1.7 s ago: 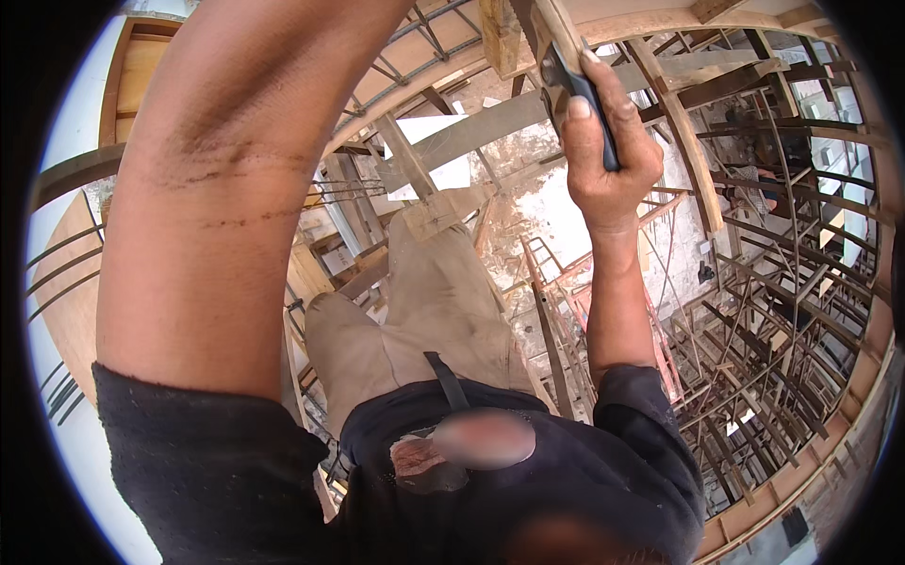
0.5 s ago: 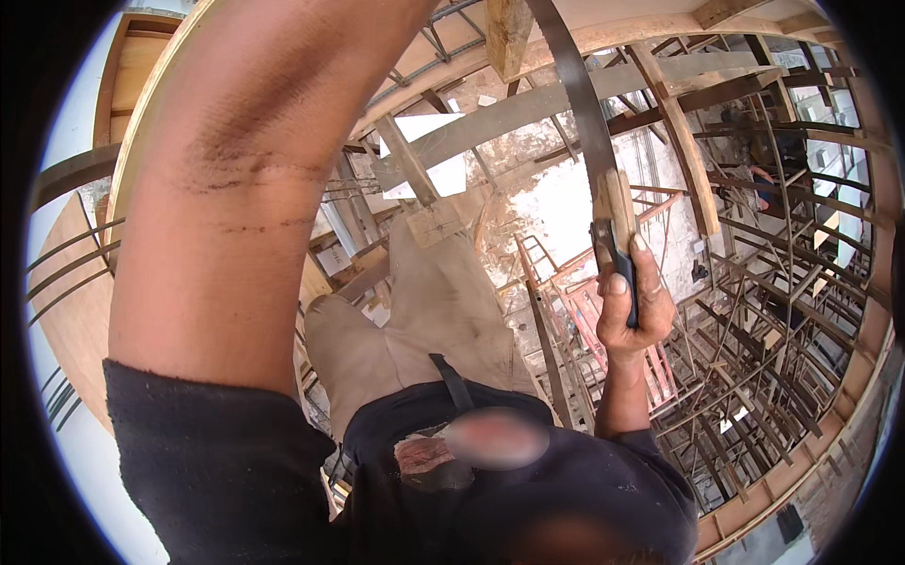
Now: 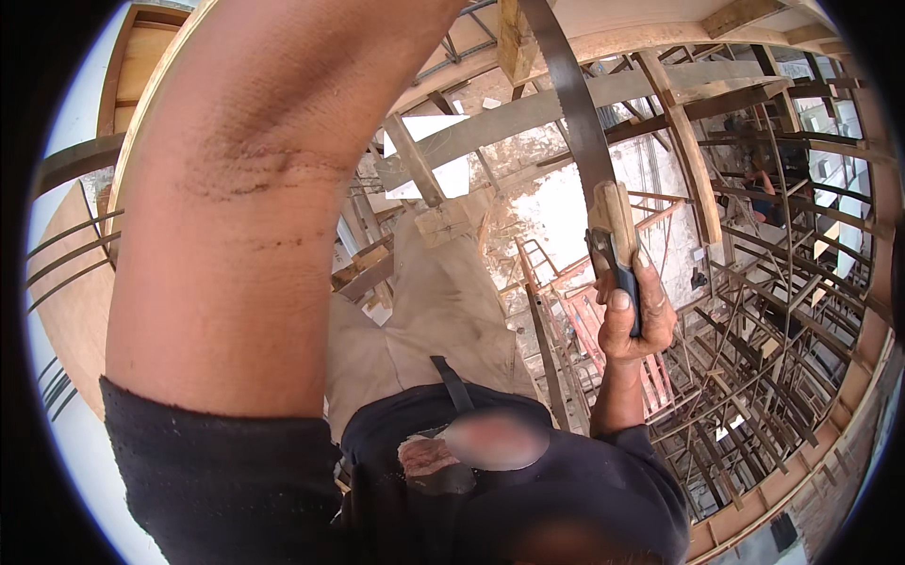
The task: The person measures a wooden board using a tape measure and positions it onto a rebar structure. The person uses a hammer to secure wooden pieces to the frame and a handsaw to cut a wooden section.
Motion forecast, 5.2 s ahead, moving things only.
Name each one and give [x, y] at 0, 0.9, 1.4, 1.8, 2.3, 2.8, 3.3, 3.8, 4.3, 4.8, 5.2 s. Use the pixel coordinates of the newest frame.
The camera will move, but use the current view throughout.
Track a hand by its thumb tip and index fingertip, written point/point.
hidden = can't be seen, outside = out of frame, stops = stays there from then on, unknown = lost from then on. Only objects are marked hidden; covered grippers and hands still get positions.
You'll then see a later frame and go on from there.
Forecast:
handsaw with wooden and dark handle: [581, 120] [639, 205] [644, 147] [620, 92] [592, 44] [581, 10] [584, 33] outside outside outside outside
left hand: outside [680, 106]/[653, 128] [571, 44]/[546, 15] [554, 41]/outside [557, 42]/outside [558, 43]/outside outside outside outside outside [649, 5]/outside
right hand: [616, 283]/[633, 246] [663, 364]/[687, 315] [677, 357]/[694, 312] [671, 304]/[685, 258] [666, 236]/[667, 185] [670, 194]/[672, 145] [634, 121]/[635, 76] [686, 176]/[685, 125] [674, 167]/[674, 113] [679, 190]/[678, 141] [667, 156]/[663, 113]

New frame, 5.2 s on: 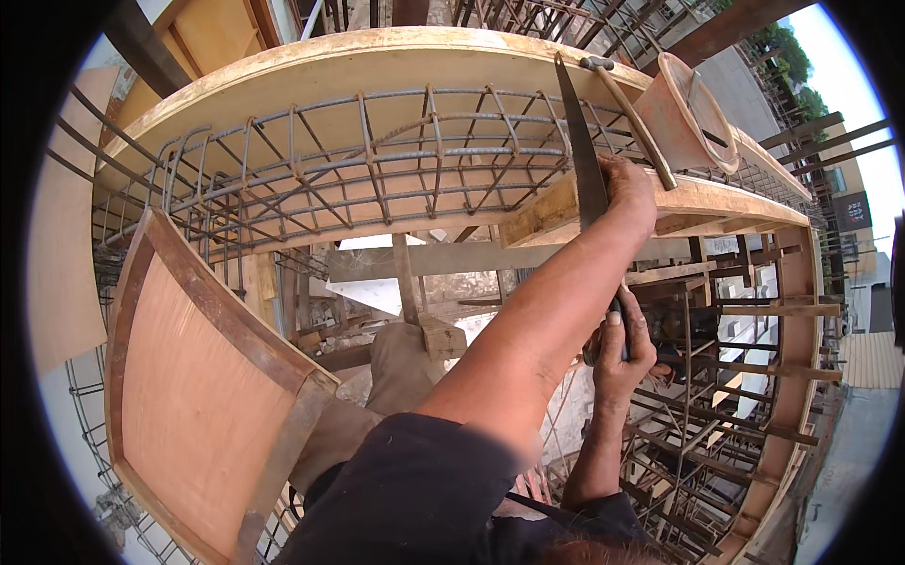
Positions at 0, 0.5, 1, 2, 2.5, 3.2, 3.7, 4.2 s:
handsaw with wooden and dark handle: [591, 191] [588, 197] [589, 210] [608, 318] [614, 314] [594, 203] stops
left hand: [632, 229]/[618, 182] [617, 213]/[617, 181] [611, 210]/[611, 176] [616, 197]/[610, 163] [614, 201]/[613, 167] [609, 206]/[609, 179] stops
right hand: [617, 337]/[620, 312] [616, 351]/[618, 326] [614, 376]/[618, 352] [626, 407]/[629, 383] [627, 412]/[633, 387] [628, 360]/[632, 333] [629, 334]/[635, 306] [626, 340]/[629, 313]

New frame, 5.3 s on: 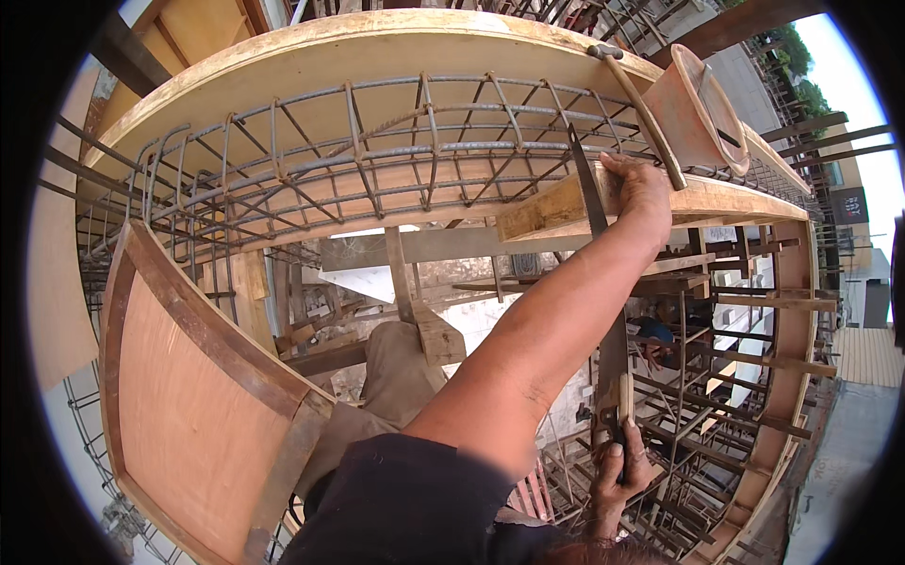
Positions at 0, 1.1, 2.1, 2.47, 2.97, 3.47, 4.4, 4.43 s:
handsaw with wooden and dark handle: [614, 339] [590, 205] [748, 244] [751, 131] [745, 114] [742, 173] stops
plywood panel with dark wood frame: [195, 404] [195, 404] [195, 404] [195, 404] [204, 393] [202, 409] [267, 374] [240, 340]
left hand: [619, 206]/[621, 180] [618, 208]/[621, 180] [492, 420]/[497, 404] [388, 480]/[392, 451] [134, 403]/[123, 384] [128, 389]/[105, 363] unknown
right hand: [621, 430]/[627, 404] [616, 357]/[625, 329] [714, 367]/[736, 345] [743, 156]/[749, 133] [720, 160]/[738, 132] [302, 398]/[312, 329] [636, 323]/[646, 292] [642, 318]/[651, 293]

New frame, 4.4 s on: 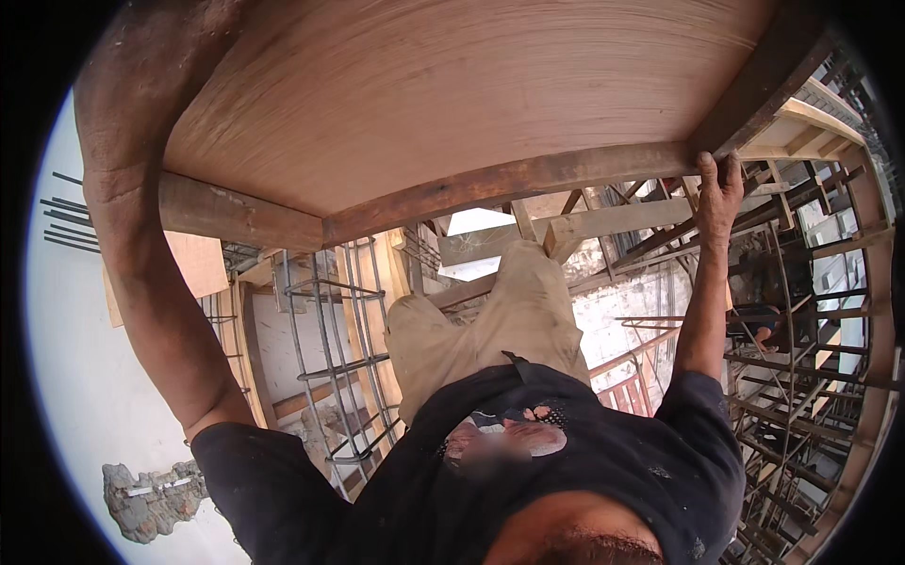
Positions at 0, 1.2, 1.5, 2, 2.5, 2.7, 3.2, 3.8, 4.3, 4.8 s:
plywood panel with dark wood frame: [460, 85] [504, 162] [503, 166] [512, 143] [507, 142] [514, 139] [454, 155] [454, 148] [462, 143] [468, 142]
left hand: outside [447, 136]/[439, 95] [446, 147]/[443, 103] [439, 134]/[436, 94] [455, 133]/[449, 99] [471, 125]/[460, 94] [337, 159]/[311, 142] [342, 138]/[316, 121] [369, 150]/[360, 119] [370, 145]/[361, 121]
right hand: [703, 152]/[707, 144] [623, 187]/[635, 179] [610, 189]/[616, 190] [598, 167]/[610, 180] [553, 117]/[562, 124] [521, 38]/[531, 30] [522, 68]/[538, 67] [560, 116]/[538, 64] [576, 93]/[525, 60] [481, 16]/outside

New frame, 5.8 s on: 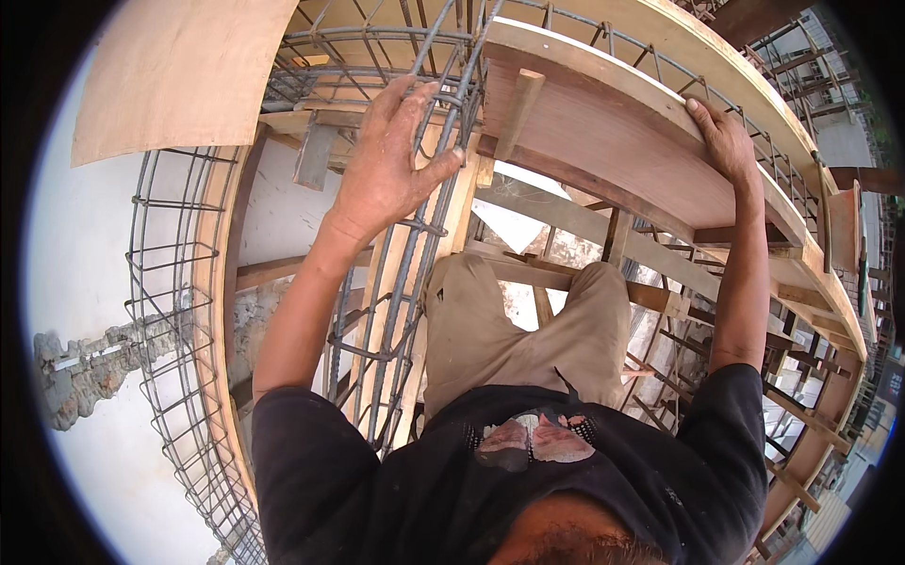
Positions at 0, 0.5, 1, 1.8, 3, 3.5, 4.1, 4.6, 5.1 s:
plywood panel with dark wood frame: [622, 145] [625, 144] [666, 155] [670, 154] [606, 140] [618, 133] [678, 163] [679, 170] [634, 137]
left hand: [457, 158]/[429, 81] [406, 367]/[343, 292] [421, 368]/[355, 304] [357, 326]/[351, 306] [532, 134]/[529, 89] [523, 102]/[523, 78] [532, 110]/[504, 66] [540, 118]/[505, 72] [528, 108]/[510, 78]
right hand: [691, 101]/[691, 103] [714, 122]/[724, 147] [758, 137]/[758, 140] [748, 200]/[783, 154] [726, 229]/[714, 173] [709, 220]/[707, 167] [712, 201]/[709, 173] [710, 213]/[710, 185] [722, 210]/[719, 184]

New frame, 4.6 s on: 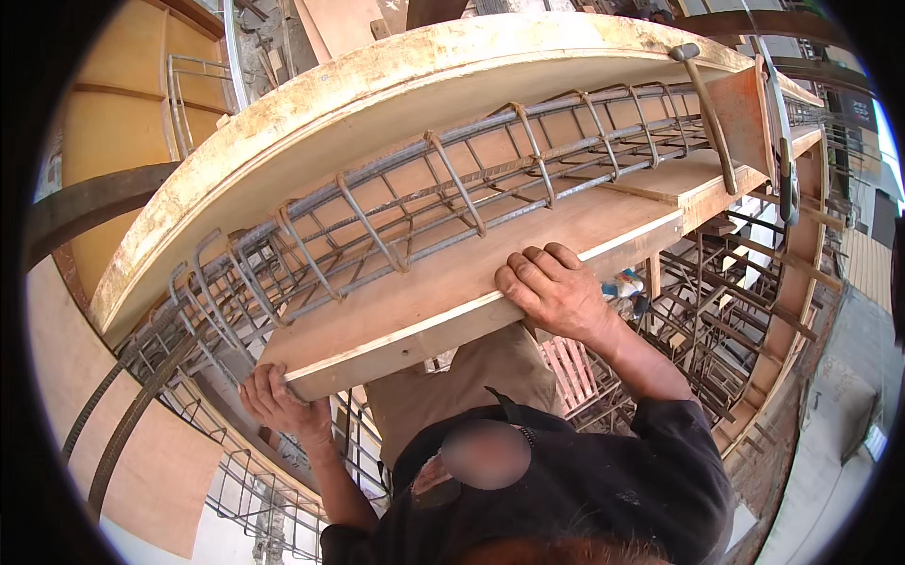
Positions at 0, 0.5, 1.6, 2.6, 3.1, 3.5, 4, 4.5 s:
plywood panel with dark wood frame: [460, 290] [394, 315] [379, 332] [380, 320] [420, 303] [417, 245] [414, 249] [427, 257]
left hand: [326, 371]/[275, 363] [313, 368]/[282, 364] [314, 389]/[305, 385] [309, 352]/[272, 346] [287, 350]/[243, 351] [304, 379]/[267, 368] [303, 383]/[272, 371] [297, 378]/[267, 368]
right hand: [520, 292]/[504, 271] [534, 278]/[515, 265] [541, 287]/[538, 262] [525, 271]/[519, 232] [512, 211]/[493, 175] [503, 204]/[487, 164] [502, 207]/[487, 167] [493, 207]/[473, 173]

